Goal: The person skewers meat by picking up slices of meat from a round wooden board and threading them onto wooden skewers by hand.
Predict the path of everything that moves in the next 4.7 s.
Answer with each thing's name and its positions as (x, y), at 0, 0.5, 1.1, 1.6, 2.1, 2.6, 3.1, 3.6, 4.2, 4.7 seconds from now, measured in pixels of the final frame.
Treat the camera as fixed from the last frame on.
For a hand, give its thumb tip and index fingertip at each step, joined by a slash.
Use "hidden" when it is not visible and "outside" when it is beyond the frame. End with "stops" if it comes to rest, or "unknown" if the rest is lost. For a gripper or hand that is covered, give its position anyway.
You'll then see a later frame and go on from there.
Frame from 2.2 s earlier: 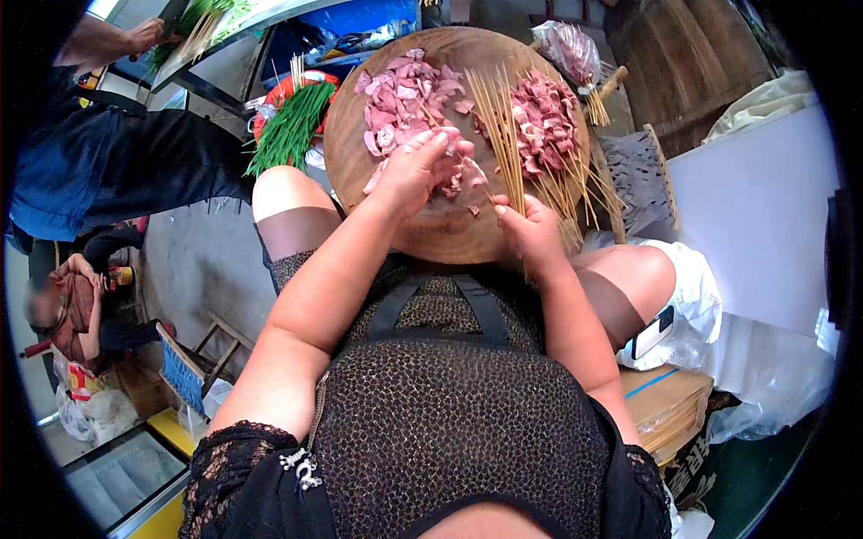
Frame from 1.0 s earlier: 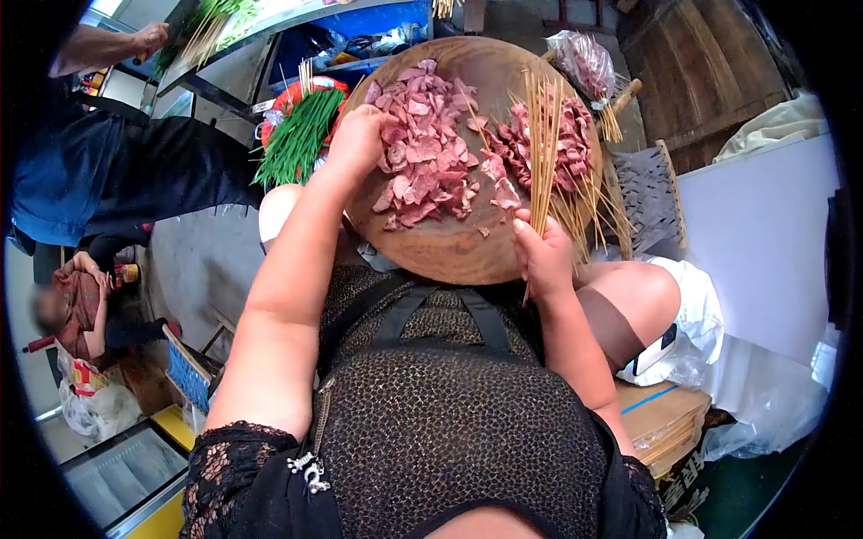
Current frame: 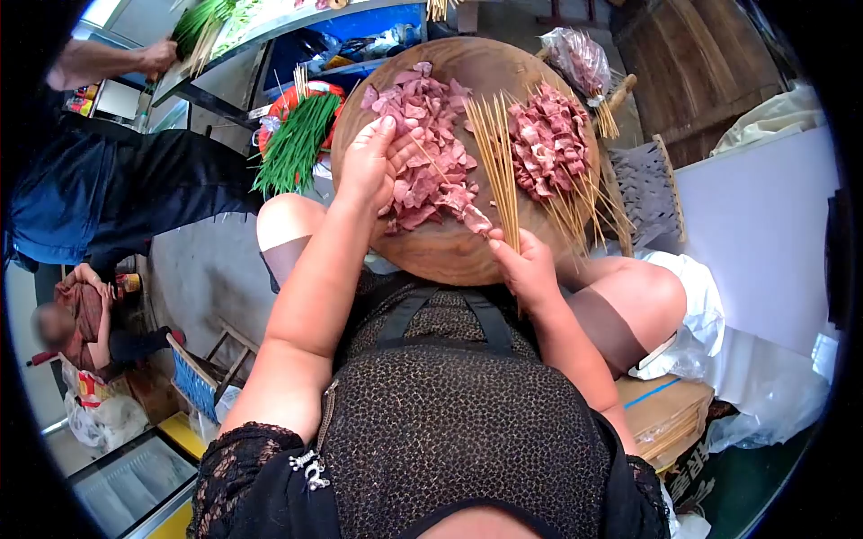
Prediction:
bundle of wooden skewers: (502, 175) (507, 173) (511, 165) (538, 155) (499, 168) (500, 170) stops
single wooden skewer: (452, 189) (459, 186) (465, 183) (492, 164) (446, 175) (451, 178) (455, 180) (456, 180) (458, 182) (460, 175)
pink raw meat slice: (461, 201) (472, 203) (477, 200) (496, 173) (471, 204) (474, 205) (480, 209) (479, 205) (480, 206) (468, 187)
pink raw meat slice: (402, 131) (416, 131) (455, 158) (489, 160) (458, 190) (461, 191) (466, 193) (465, 191) (467, 191) (458, 171)
pink raw meat slice: hidden hidden hidden (380, 123) (389, 125) (398, 124) (405, 133) (417, 137) (429, 139) (432, 125)
left hand: (389, 119)/(401, 122) (406, 123)/(415, 124) (446, 145)/(456, 140) (381, 118)/(371, 122) (380, 121)/(389, 115) (390, 116)/(395, 113) (407, 131)/(405, 122) (410, 125)/(417, 124) (424, 128)/(434, 126) (425, 117)/(437, 108)
right hand: (493, 244)/(490, 237) (500, 240)/(497, 233) (500, 229)/(497, 223) (519, 214)/(518, 205) (494, 230)/(492, 222) (496, 231)/(493, 225) (506, 230)/(502, 223) (501, 228)/(498, 222) stops

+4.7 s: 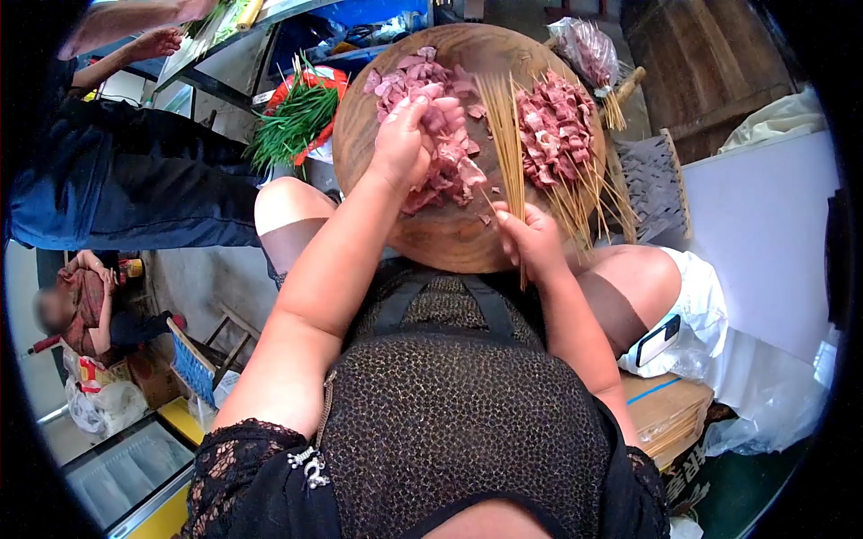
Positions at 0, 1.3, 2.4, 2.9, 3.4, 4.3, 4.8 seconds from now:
bundle of wooden skewers: (508, 154) (533, 166) (494, 146) (515, 166) stops
single wooden skewer: (461, 159) (480, 157) (558, 153) hidden hidden hidden hidden
single wooden skewer: hidden hidden hidden (479, 153) (462, 171) stops
pink raw meat slice: (469, 171) (491, 176) hidden hidden hidden hidden hidden
pink raw meat slice: (458, 155) (481, 156) hidden hidden hidden hidden hidden
pink raw meat slice: (433, 108) (467, 117) hidden hidden hidden hidden hidden
pink raw meat slice: hidden hidden (451, 159) (439, 139) (419, 115) (431, 133) (431, 131)
left hand: (426, 99)/(438, 90) (462, 107)/(473, 102) (443, 155)/(438, 155) (429, 137)/(438, 123) (403, 104)/(417, 99) (422, 124)/(432, 120) (419, 118)/(434, 114)
right hand: (501, 214)/(496, 209) (516, 224)/(512, 215) (503, 214)/(499, 226) (508, 217)/(506, 217) (505, 227)/(506, 221) stops

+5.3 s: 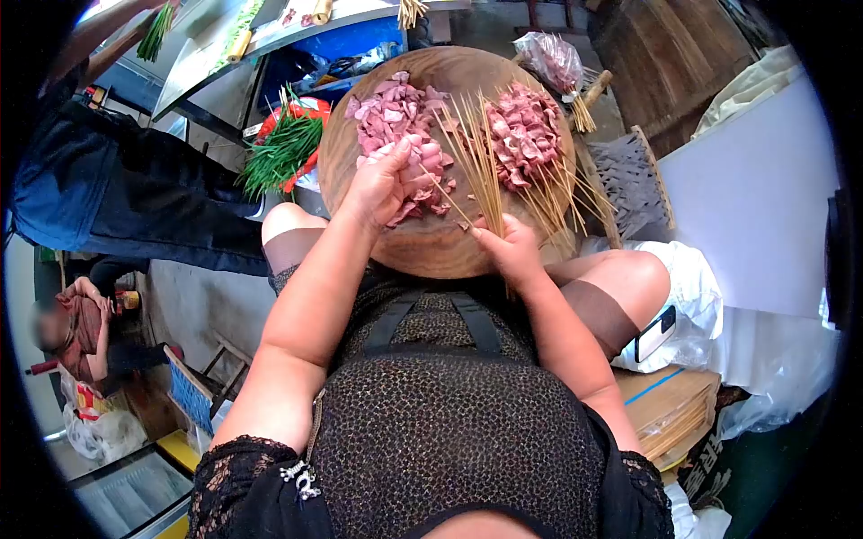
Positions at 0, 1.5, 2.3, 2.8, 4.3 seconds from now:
pink raw meat slice: (415, 155) (464, 212) (461, 219) (465, 220) (468, 215)
pink raw meat slice: hidden (385, 145) (384, 149) (390, 153) (420, 166)
left hand: (405, 143)/(419, 140) (386, 143)/(382, 147) (380, 141)/(383, 138) (379, 141)/(382, 141) (413, 149)/(426, 146)

